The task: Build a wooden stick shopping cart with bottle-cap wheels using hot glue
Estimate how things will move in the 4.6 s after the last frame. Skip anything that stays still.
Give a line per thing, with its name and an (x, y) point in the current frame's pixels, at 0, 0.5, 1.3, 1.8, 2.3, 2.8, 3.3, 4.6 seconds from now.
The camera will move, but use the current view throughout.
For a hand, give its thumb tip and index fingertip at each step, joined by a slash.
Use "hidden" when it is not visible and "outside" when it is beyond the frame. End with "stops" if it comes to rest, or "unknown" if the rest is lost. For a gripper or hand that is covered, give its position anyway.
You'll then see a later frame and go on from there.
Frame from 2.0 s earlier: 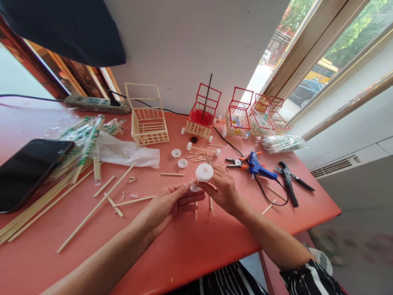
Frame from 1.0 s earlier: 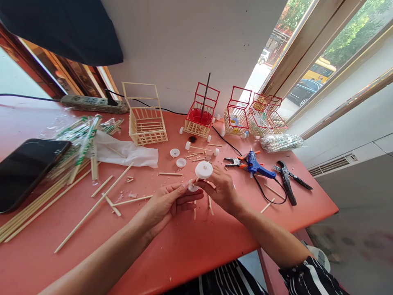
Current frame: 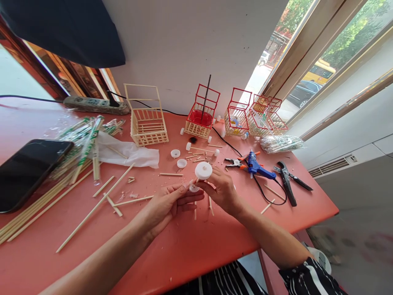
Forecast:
wooden axle with two white bottle-cap wheels: (199, 178) (203, 173) (212, 168) (214, 167) (212, 168) (204, 176) stops
left hand: (195, 184)/(198, 188) (194, 182)/(198, 187) (175, 166)/(169, 179) (183, 170)/(168, 184) (188, 175)/(193, 175) (194, 179)/(199, 179) (195, 180)/(199, 183) (194, 179)/(200, 186)
right hand: (195, 183)/(197, 186) (198, 179)/(199, 183) (205, 173)/(203, 178) (207, 172)/(206, 177) (205, 172)/(205, 178) (198, 180)/(196, 182) stops

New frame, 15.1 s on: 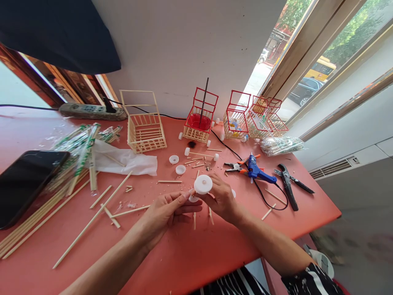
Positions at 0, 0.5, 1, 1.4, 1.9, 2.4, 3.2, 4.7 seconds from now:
wooden axle with two white bottle-cap wheels: (199, 189) (199, 189) (201, 186) (200, 189) (199, 191) (202, 188) (199, 189) (204, 143)
right hand: (195, 192)/(195, 194) (195, 192)/(196, 195) (197, 189)/(194, 191) (195, 191)/(194, 195) (195, 193)/(196, 196) (196, 190)/(195, 194) (194, 192)/(196, 195) (214, 143)/(214, 148)

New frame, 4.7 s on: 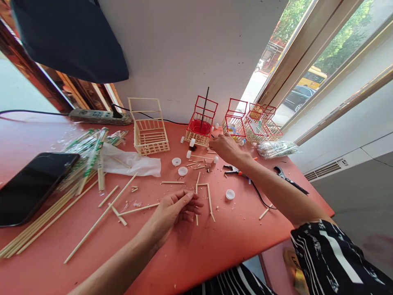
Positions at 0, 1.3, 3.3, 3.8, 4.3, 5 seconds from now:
left hand: (199, 192)/(197, 198) (194, 193)/(178, 207) (196, 233)/(179, 254) unknown
right hand: (214, 147)/(214, 151) (216, 146)/(217, 151) (235, 242)/(230, 244) (330, 132)/(317, 144) (258, 146)/(248, 150) (205, 194)/(199, 196)

